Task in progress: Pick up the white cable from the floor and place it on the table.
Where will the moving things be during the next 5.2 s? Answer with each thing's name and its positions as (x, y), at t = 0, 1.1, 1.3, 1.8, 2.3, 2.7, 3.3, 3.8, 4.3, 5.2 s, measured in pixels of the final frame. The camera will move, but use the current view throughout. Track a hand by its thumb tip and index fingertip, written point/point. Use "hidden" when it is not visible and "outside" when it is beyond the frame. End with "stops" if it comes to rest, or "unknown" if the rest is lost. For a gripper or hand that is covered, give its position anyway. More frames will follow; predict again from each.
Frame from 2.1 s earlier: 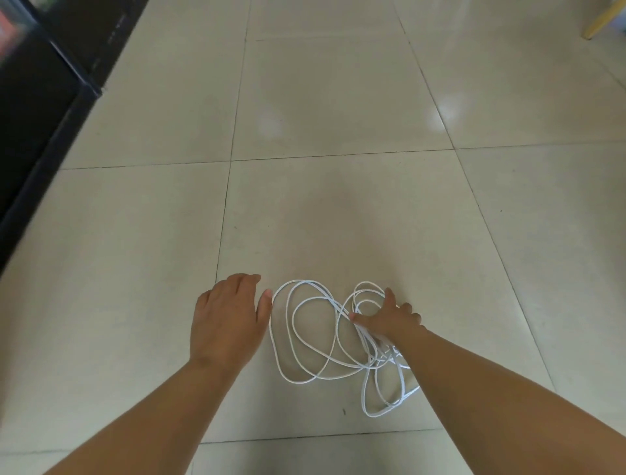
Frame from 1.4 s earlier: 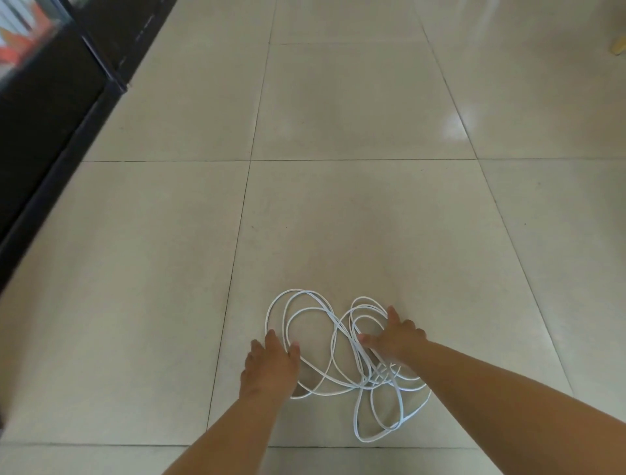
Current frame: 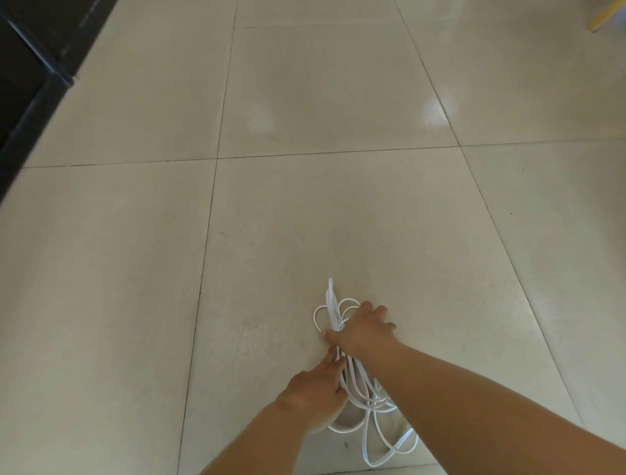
white cable with green connectors: (360, 377) (366, 369) (366, 371) (361, 378) (358, 357) (408, 232) hidden hidden hidden hidden
left hand: (345, 381)/(355, 340) (263, 312)/(273, 296) (263, 314)/(273, 297) (256, 315)/(269, 295) (251, 305)/(266, 285) (247, 160)/(257, 155) unknown
right hand: (324, 329)/(364, 308) (327, 387)/(341, 308) (336, 398)/(343, 310) (348, 364)/(351, 340) (368, 331)/(364, 325) (426, 210)/(417, 207) unknown

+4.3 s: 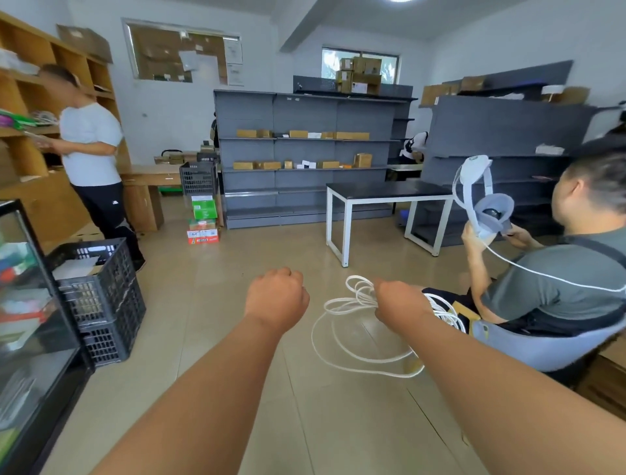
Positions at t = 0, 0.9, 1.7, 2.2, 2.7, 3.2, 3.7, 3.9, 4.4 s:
white cable with green connectors: (378, 318) (355, 230) (370, 204) (380, 191) (398, 186) (407, 177) (400, 171) (395, 168) (376, 180)
left hand: (299, 283)/(292, 281) (309, 204)/(307, 206) (342, 185)/(340, 187) (356, 171)/(354, 173) (375, 169)/(374, 171) (383, 165)/(382, 167) (380, 162)/(378, 164) (377, 161)/(375, 162) (365, 167)/(362, 169)
right hand: (389, 300)/(380, 292) (357, 219)/(355, 218) (373, 195)/(371, 195) (382, 183)/(382, 183) (400, 178)/(399, 178) (408, 170)/(408, 169) (400, 166)/(401, 165) (395, 163)/(396, 162) (377, 174)/(376, 174)

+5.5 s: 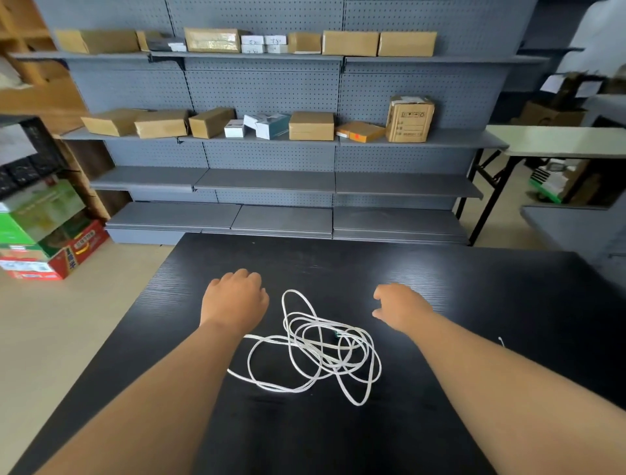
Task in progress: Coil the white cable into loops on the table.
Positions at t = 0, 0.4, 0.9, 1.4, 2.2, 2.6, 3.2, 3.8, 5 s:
white cable with green connectors: (318, 349) (318, 349) (313, 349) (308, 338) (306, 265) (285, 238) (287, 216) stops
left hand: (260, 283)/(255, 285) (270, 290)/(266, 292) (262, 291)/(259, 294) (281, 267)/(279, 267) (293, 229)/(289, 228) (272, 99)/(267, 103) (286, 112)/(281, 118) (289, 222)/(290, 183) (242, 133)/(269, 144)
right hand: (375, 308)/(378, 296) (375, 331)/(375, 330) (379, 342)/(373, 347) (352, 303)/(352, 303) (362, 132)/(359, 132) (376, 137)/(370, 159) (338, 108)/(333, 119) (361, 118)/(355, 121) (348, 171)/(343, 173)

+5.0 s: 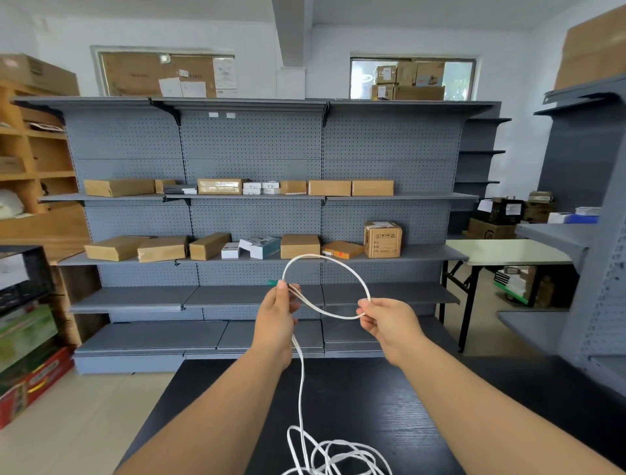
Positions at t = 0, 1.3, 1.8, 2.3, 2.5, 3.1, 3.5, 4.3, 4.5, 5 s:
white cable with green connectors: (318, 343) (312, 362) (318, 343) (315, 340) (316, 344) (326, 346) (327, 328) (322, 329) (322, 332) (331, 325)
left hand: (280, 279)/(300, 287) (314, 293)/(316, 300) (311, 324)/(313, 319) (305, 271)/(306, 271) (314, 269)/(315, 269) (320, 281)/(321, 280) (318, 293)/(315, 291) (328, 271)/(334, 272) (326, 276)/(328, 275) (313, 296)/(313, 291)
right hand: (361, 303)/(356, 304) (329, 285)/(329, 290) (357, 264)/(350, 259) (367, 296)/(365, 294) (350, 300)/(353, 283) (331, 278)/(327, 281) (353, 252)/(348, 253) (340, 278)/(345, 285) (340, 277)/(341, 284) (365, 265)/(361, 273)

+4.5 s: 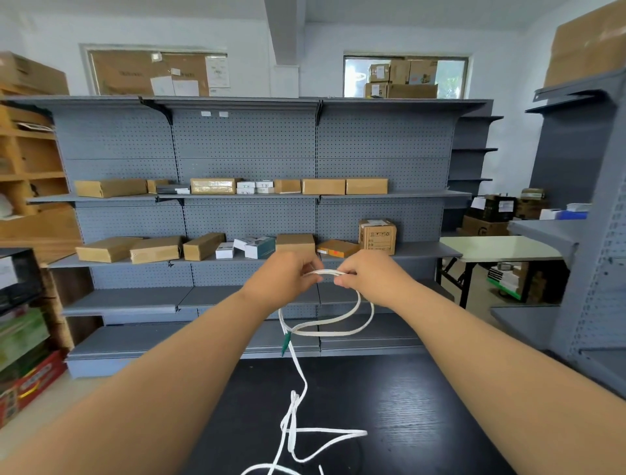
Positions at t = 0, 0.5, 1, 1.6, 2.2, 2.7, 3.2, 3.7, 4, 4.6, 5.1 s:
white cable with green connectors: (315, 331) (324, 324) (322, 341) (328, 344) (316, 339) (295, 336) (308, 331) (317, 314) (316, 314) (324, 334) (327, 320)
left hand: (319, 275)/(321, 274) (306, 295)/(305, 290) (319, 276)/(322, 276) (305, 315)/(317, 298) (313, 271)/(315, 284) (319, 278)/(315, 278) (319, 288)/(315, 287) (300, 291)/(298, 286) (298, 264)/(299, 262) (319, 271)/(321, 270) (315, 278)/(314, 274)
right hand: (332, 275)/(334, 283) (357, 263)/(354, 271) (340, 283)/(339, 282) (347, 271)/(347, 283) (343, 283)/(340, 279) (329, 292)/(319, 270) (332, 272)/(325, 267) (361, 273)/(357, 264) (358, 289)/(356, 284) (334, 285)/(333, 280) (350, 265)/(345, 262)

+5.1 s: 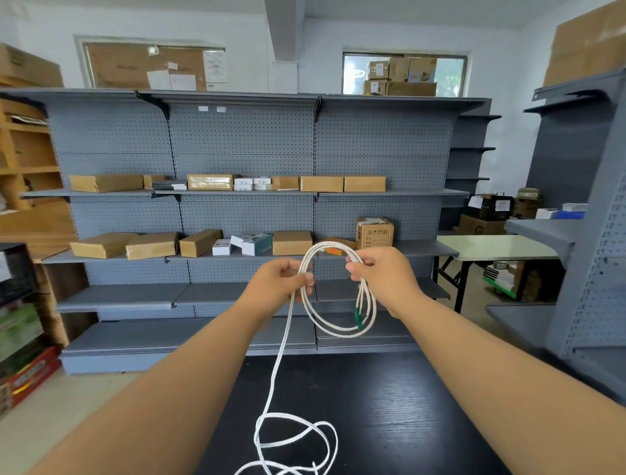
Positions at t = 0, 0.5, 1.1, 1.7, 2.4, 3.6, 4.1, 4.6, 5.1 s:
white cable with green connectors: (325, 318) (316, 323) (320, 328) (328, 320) (325, 317) (314, 311) (323, 332) (333, 328) (329, 328)
left hand: (312, 275)/(312, 272) (318, 262)/(325, 257) (327, 278)/(330, 271) (310, 280)/(306, 289) (310, 284)/(320, 292) (315, 260)/(316, 257) (326, 280)/(325, 278) (314, 283)/(315, 286) (318, 268)/(318, 272)
right hand: (348, 263)/(343, 260) (345, 268)/(343, 254) (347, 267)/(345, 267) (368, 260)/(364, 258) (363, 256)/(357, 256) (353, 268)/(350, 259) (345, 282)/(350, 288) (362, 277)/(367, 291) (353, 276)/(351, 278)

